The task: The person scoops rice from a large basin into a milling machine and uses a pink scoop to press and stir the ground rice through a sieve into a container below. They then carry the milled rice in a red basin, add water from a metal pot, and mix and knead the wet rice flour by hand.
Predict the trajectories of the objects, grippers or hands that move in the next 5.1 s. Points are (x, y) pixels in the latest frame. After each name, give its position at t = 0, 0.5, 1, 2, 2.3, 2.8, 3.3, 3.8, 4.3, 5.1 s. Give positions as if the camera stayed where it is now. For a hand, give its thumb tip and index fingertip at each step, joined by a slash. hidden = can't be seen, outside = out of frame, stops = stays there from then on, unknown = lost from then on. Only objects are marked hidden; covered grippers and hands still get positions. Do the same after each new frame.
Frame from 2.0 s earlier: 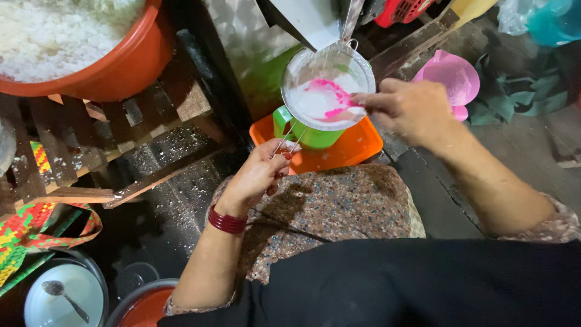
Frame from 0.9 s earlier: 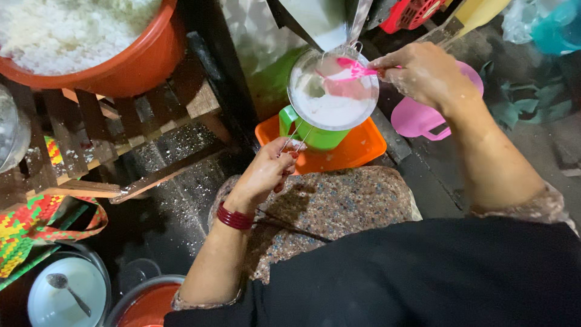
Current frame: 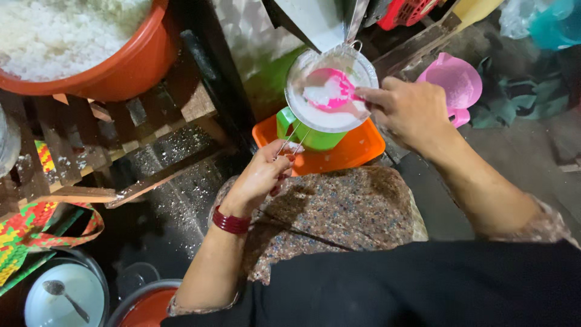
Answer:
pink plastic scoop: (334, 90) (336, 102) (337, 94) (365, 80) (348, 93) (342, 108) (347, 89) (346, 84) (345, 97) (326, 79)
right hand: (371, 108)/(356, 93) (372, 118)/(359, 102) (363, 110)/(357, 93) (425, 104)/(398, 89) (387, 117)/(365, 104) (390, 125)/(368, 109) (389, 98)/(371, 84) (395, 95)/(377, 83) (382, 104)/(371, 93) (361, 88)/(349, 77)

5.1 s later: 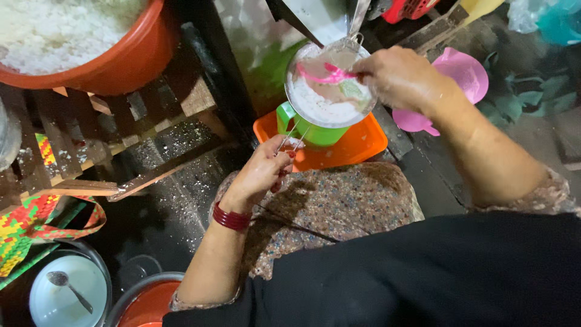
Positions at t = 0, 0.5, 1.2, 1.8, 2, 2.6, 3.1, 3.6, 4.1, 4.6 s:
metal mesh sieve with wire handle: (331, 84) (334, 86) (336, 74) (338, 75) (338, 75) (337, 78) (337, 78) (338, 76) (337, 79) (336, 82)
pink plastic scoop: (329, 74) (337, 87) (336, 75) (335, 85) (336, 83) (339, 101) (338, 99) (339, 97) (356, 56) (337, 83)
left hand: (290, 159)/(300, 149) (292, 160)/(302, 150) (295, 145)/(306, 139) (305, 141)/(307, 139) (304, 141)/(307, 139) (291, 146)/(298, 144) (296, 141)/(297, 139) (295, 141)/(298, 140) (292, 152)/(298, 145) (293, 156)/(298, 149)
right hand: (364, 84)/(352, 73) (378, 107)/(363, 89) (383, 84)/(364, 72) (372, 100)/(367, 98) (379, 94)/(368, 93) (380, 117)/(359, 101) (381, 112)/(361, 102) (383, 106)/(363, 97) (396, 69)/(382, 57) (380, 105)/(369, 100)

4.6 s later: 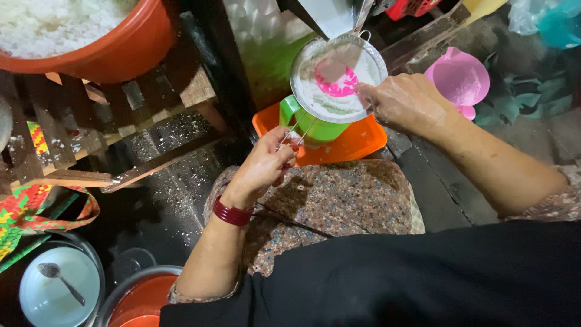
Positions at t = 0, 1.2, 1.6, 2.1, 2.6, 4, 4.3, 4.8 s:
pink plastic scoop: (339, 80) (341, 85) (341, 86) (341, 85) (342, 84) (325, 83) (320, 84) (339, 70)
left hand: (293, 151)/(299, 145) (296, 127)/(303, 121) (298, 126)/(306, 120) (298, 126)/(304, 121) (301, 123)/(303, 122) (290, 152)/(295, 144) stops
right hand: (380, 103)/(370, 98) (383, 106)/(366, 95) (379, 101)/(362, 92) (379, 99)/(362, 92) (375, 100)/(361, 93) (358, 106)/(349, 92) (360, 91)/(345, 83) (381, 78)/(366, 67)

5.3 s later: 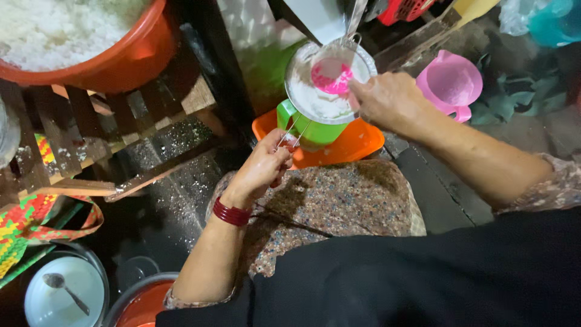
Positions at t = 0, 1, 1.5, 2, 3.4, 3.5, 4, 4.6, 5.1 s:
pink plastic scoop: (333, 77) (339, 88) (339, 87) (339, 88) (354, 78) (343, 73) (319, 88) (322, 82) (321, 83)
left hand: (291, 153)/(295, 146) (296, 129)/(298, 123) (295, 127)/(296, 122) (299, 122)/(301, 121) (295, 141)/(296, 137) (295, 141)/(297, 136) (298, 140)/(297, 140) (300, 122)/(298, 129) (299, 124)/(297, 129)
right hand: (358, 98)/(360, 91) (377, 104)/(363, 99) (373, 104)/(360, 99) (372, 104)/(363, 98) (400, 99)/(378, 81) (390, 102)/(370, 81) (355, 108)/(341, 96) (362, 96)/(343, 87) (359, 94)/(344, 88)

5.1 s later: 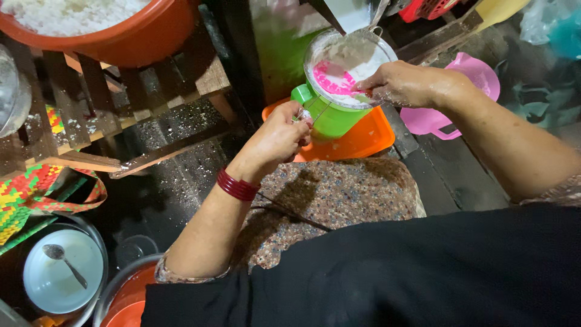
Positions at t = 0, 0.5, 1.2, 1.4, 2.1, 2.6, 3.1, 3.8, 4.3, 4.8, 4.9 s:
metal mesh sieve with wire handle: (350, 68) (352, 72) (347, 73) (345, 72) (112, 51) outside outside outside outside (328, 114) (346, 108)
pink plastic scoop: (337, 80) (355, 72) (388, 69) (374, 71) (347, 38) (323, 42) (321, 60) (319, 71) (323, 75) (424, 32) (442, 22)
left hand: (312, 120)/(309, 125) (306, 138)/(313, 132) (303, 137)/(315, 138) (306, 143)/(316, 143) (130, 193)/(140, 177) (83, 71)/(54, 50) (64, 54)/outside (56, 64)/(16, 45) (31, 90)/outside (271, 198)/(280, 193) (282, 184)/(293, 180)
right hand: (374, 95)/(359, 87) (392, 98)/(377, 84) (438, 92)/(423, 67) (406, 106)/(400, 70) (386, 78)/(360, 67) (348, 90)/(342, 66) (346, 104)/(340, 81) (345, 111)/(339, 90) (355, 113)/(344, 94) (447, 94)/(441, 73) (461, 87)/(456, 67)

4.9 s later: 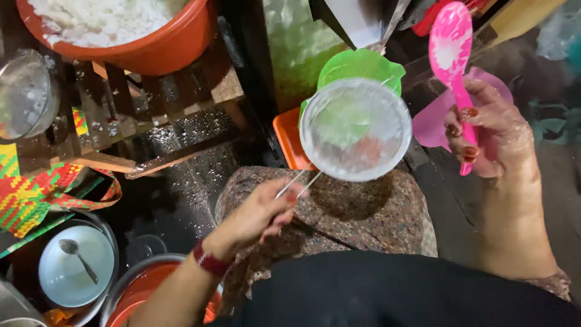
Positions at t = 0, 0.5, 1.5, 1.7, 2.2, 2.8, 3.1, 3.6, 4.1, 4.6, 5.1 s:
metal mesh sieve with wire handle: (355, 129) (362, 77) (359, 81) stops
pink plastic scoop: (452, 51) (413, 56) (414, 91) (414, 75) (426, 40) outside outside outside outside outside (247, 12)
empty red plastic basin: (150, 295) (150, 295) hidden hidden (133, 311) (145, 305) (156, 283) (112, 306) outside outside outside
left hand: (290, 199)/(301, 196) (293, 126)/(301, 130) outside outside (202, 235)/(202, 224) (193, 267)/(181, 260) (196, 270)/(176, 257) (295, 244)/(284, 227) (191, 263)/(171, 249) outside outside
right hand: (471, 114)/(466, 94) (443, 111)/(431, 92) (438, 152)/(431, 123) (432, 138)/(433, 109) unknown

